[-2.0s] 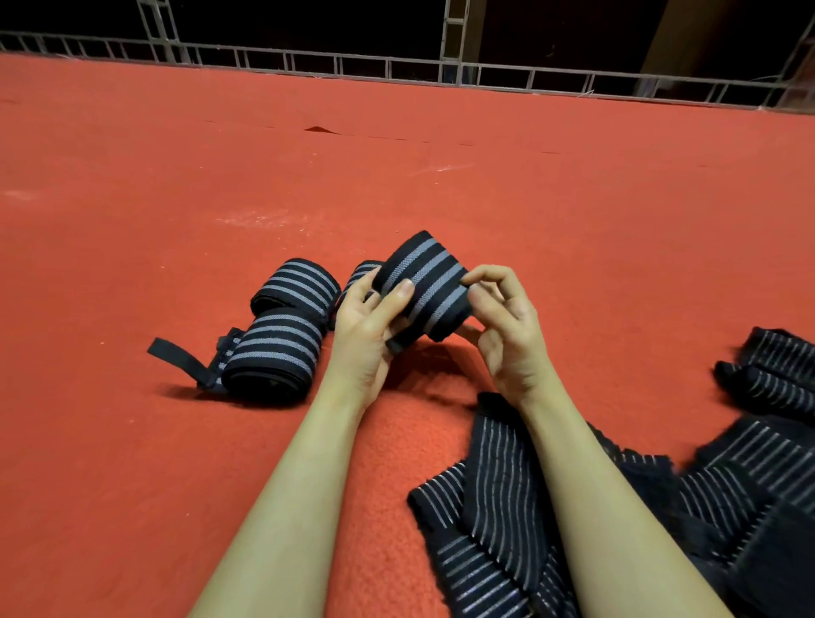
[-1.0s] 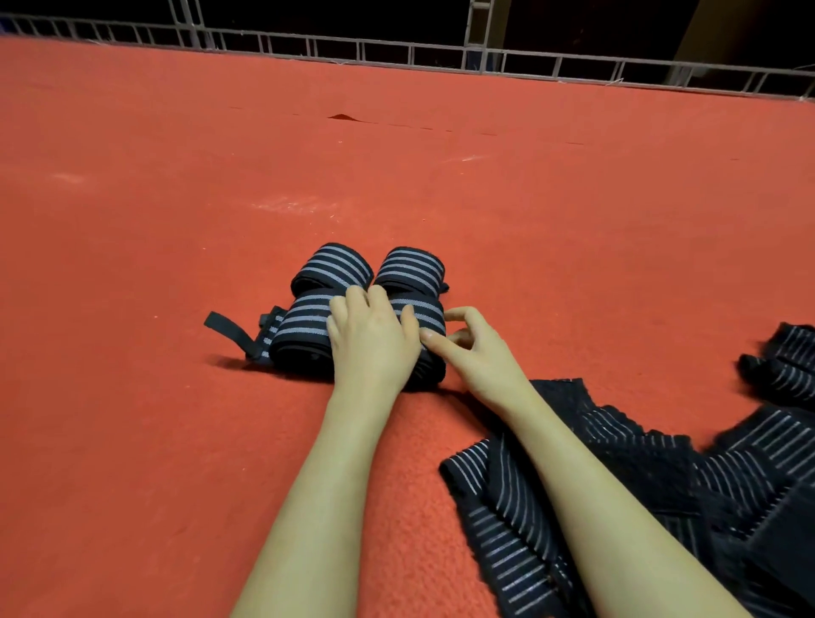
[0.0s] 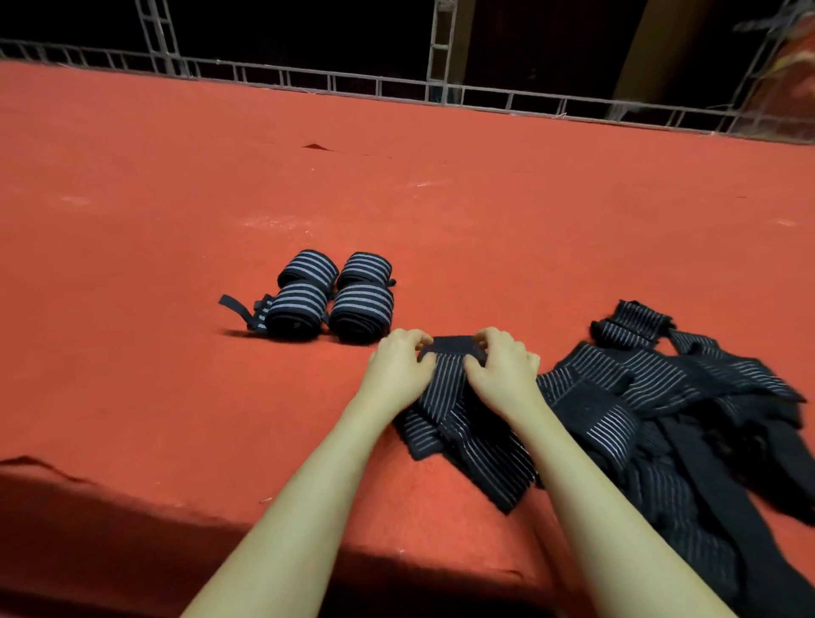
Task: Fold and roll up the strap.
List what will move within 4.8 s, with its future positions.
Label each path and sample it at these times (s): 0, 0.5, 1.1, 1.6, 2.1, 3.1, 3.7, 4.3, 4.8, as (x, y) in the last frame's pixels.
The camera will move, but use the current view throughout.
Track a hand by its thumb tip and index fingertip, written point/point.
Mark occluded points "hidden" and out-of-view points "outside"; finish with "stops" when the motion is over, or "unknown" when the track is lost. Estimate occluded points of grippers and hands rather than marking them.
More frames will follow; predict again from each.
black pinstriped strap: (448, 395) (449, 391) (451, 394) (452, 402) (443, 393) (432, 379) (432, 428) (465, 409) (455, 417)
left hand: (432, 353)/(431, 340) (424, 389)/(439, 373) (425, 375)/(438, 361) (414, 398)/(432, 381) (394, 384)/(405, 367) (389, 320)/(384, 362) (426, 381)/(435, 352) (479, 381)/(465, 340) (451, 355)/(454, 351)
right hand: (470, 350)/(474, 337) (466, 385)/(478, 356) (460, 403)/(470, 400) (478, 416)/(480, 413) (484, 418)/(476, 407) (490, 332)/(459, 315) (462, 395)/(440, 390) (489, 368)/(503, 318) (475, 361)/(483, 343)

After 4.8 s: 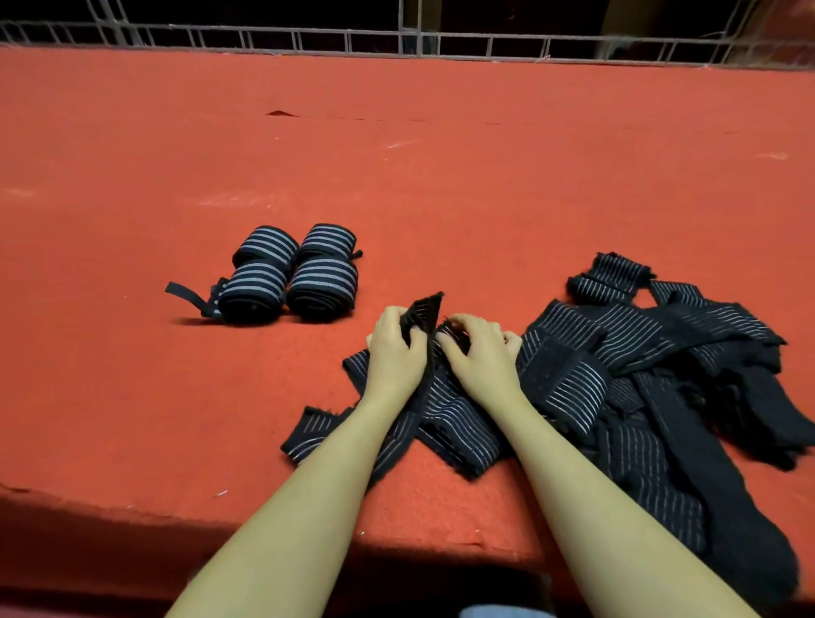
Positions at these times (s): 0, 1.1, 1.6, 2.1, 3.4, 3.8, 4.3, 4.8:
black pinstriped strap: (427, 389) (401, 394) (441, 411) (438, 407) (413, 371) (426, 378) (428, 374) (396, 381)
left hand: (415, 326)/(418, 322) (379, 358)/(372, 354) (439, 383)/(442, 366) (395, 362)/(427, 341) (394, 282)/(410, 260) (423, 335)/(433, 313) (439, 296)/(438, 282) (410, 275)/(424, 248)
right hand: (442, 330)/(451, 311) (435, 379)/(423, 359) (467, 385)/(458, 386) (474, 371)/(450, 357) (486, 318)/(466, 302) (476, 309)/(467, 314) (508, 288)/(493, 276) (478, 274)/(463, 262)

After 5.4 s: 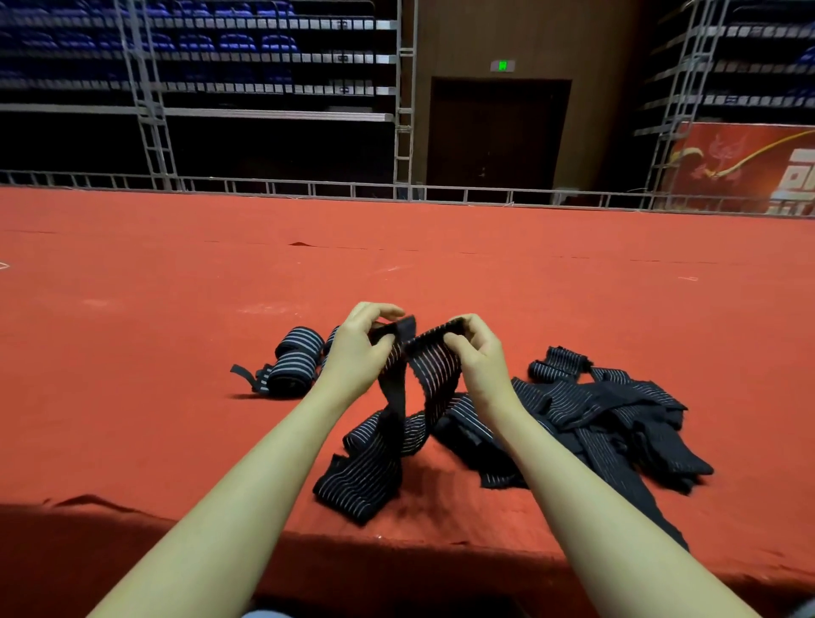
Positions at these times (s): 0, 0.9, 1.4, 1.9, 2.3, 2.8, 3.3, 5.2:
black pinstriped strap: (399, 408) (420, 386) (422, 388) (421, 385) (397, 364) (381, 371) (421, 419) (426, 436)
left hand: (388, 335)/(402, 313) (394, 315)/(400, 307) (398, 315)/(402, 306) (397, 308)/(405, 296) (401, 271)/(408, 262) (374, 279)/(382, 275) (388, 247)/(392, 249) (407, 362)/(409, 353)
right hand: (445, 335)/(446, 337) (435, 304)/(431, 310) unknown

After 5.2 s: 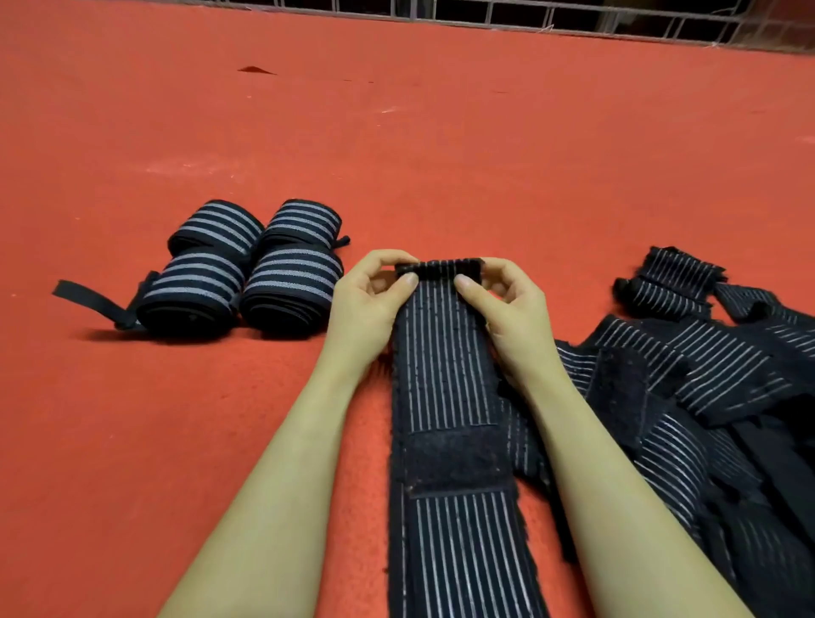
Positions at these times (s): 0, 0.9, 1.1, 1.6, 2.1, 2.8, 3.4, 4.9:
black pinstriped strap: (450, 427) (449, 403) (452, 397) (451, 380) (454, 370) (458, 366) (457, 366) (452, 350)
left hand: (416, 281)/(421, 265) (417, 278)/(429, 256) (416, 273)/(432, 267) (411, 290)/(431, 260) (419, 283)/(431, 255) (437, 271)/(440, 254) (439, 299)/(450, 259) (415, 291)/(429, 252)
right hand: (458, 278)/(462, 269) (463, 276)/(459, 259) (469, 271)/(466, 271) (463, 264)/(448, 263) (460, 269)/(450, 263) (476, 258)/(480, 254) (472, 257)/(474, 257) (471, 255)/(450, 261)

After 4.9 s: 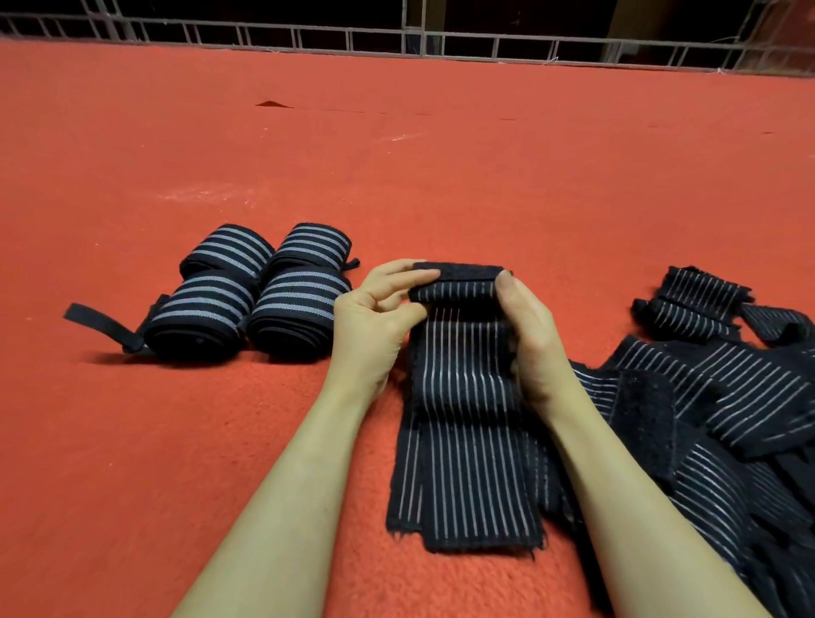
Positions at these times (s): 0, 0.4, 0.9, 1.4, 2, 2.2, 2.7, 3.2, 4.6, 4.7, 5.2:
black pinstriped strap: (463, 376) (459, 364) (459, 336) (447, 309) (442, 292) (446, 293) (446, 301) (448, 280) (424, 291) stops
black pinstriped strap: (545, 469) (545, 469) (545, 469) (545, 469) (545, 469) (545, 469) (545, 469) (545, 469) (545, 469) (545, 469) (518, 447)
left hand: (424, 313)/(438, 273) (443, 290)/(443, 275) (444, 304)/(447, 258) (433, 290)/(421, 266) (424, 294)/(407, 257) (430, 300)/(414, 258) (431, 274)/(432, 266) (435, 291)/(402, 255) (430, 307)/(439, 287) (446, 316)/(462, 302) (481, 367)/(495, 359)
right hand: (482, 277)/(460, 283) (468, 303)/(469, 264) (474, 287)/(481, 259) (466, 294)/(494, 276) (460, 306)/(486, 297) (467, 286)/(470, 262) (477, 300)/(473, 257) (459, 302)/(470, 277) (491, 304)/(474, 289) (502, 306)/(484, 296) (505, 347)/(494, 339)

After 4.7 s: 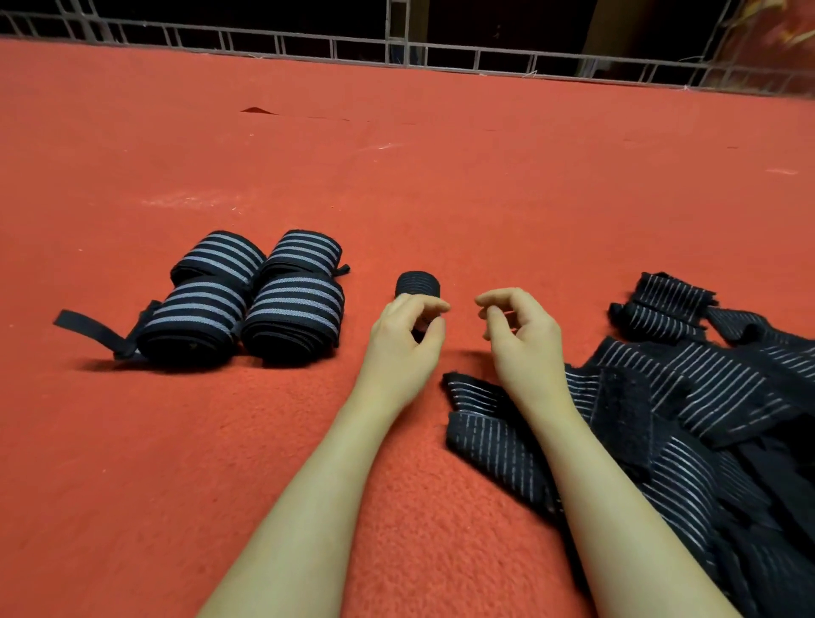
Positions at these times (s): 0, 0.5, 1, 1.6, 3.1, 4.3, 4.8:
black pinstriped strap: (497, 449) (507, 440) (470, 379) (510, 387) hidden hidden hidden
left hand: (437, 320)/(451, 307) (470, 367)/(483, 360) (427, 324)/(443, 318) (476, 327)/(475, 318) (476, 300)/(490, 292) unknown
right hand: (489, 310)/(472, 301) (492, 348)/(482, 341) (478, 308)/(483, 322) (536, 291)/(523, 302) (567, 348)/(581, 364) unknown

